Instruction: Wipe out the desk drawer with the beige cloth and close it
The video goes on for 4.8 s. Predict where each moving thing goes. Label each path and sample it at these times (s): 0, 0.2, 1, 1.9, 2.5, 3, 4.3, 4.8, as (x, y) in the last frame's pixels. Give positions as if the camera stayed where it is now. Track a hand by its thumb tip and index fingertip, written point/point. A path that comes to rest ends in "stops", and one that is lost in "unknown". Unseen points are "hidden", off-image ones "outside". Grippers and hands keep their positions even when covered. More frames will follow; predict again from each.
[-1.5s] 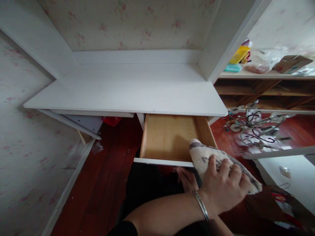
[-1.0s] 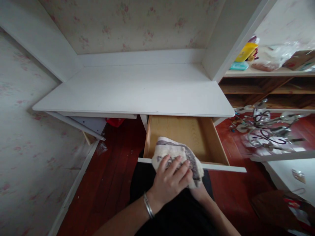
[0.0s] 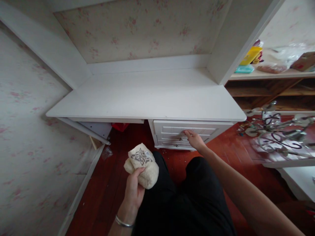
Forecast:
beige patterned cloth: (142, 165) (150, 159) (164, 128) (218, 134) (177, 135) (175, 126) (179, 134) (179, 135)
left hand: (145, 167)/(142, 161) (152, 160)/(149, 154) (166, 123)/(163, 120) (218, 129)/(214, 129) (179, 134)/(175, 131) (170, 124)/(170, 120) (173, 132)/(173, 131) unknown
right hand: (185, 132)/(182, 134) (184, 128)/(182, 130) (233, 104)/(239, 106) stops

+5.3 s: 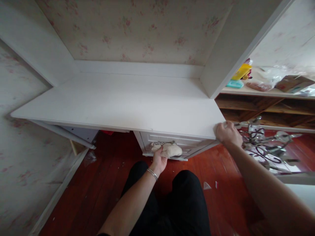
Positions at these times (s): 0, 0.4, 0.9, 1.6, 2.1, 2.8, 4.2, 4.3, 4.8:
beige patterned cloth: (167, 149) (168, 162) (177, 178) (143, 158) (178, 146) (176, 151) (181, 172) (185, 171) (131, 142)
left hand: (163, 146)/(164, 144) (166, 160)/(167, 158) (174, 178)/(178, 176) (139, 158)/(140, 154) (174, 143)/(175, 139) (174, 149)/(174, 146) (175, 169)/(179, 167) (176, 167)/(180, 166) (127, 141)/(126, 135)

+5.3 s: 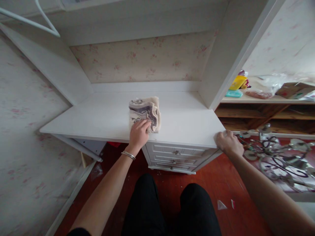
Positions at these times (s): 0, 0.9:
left hand: (146, 129)/(153, 123) (151, 123)/(157, 116)

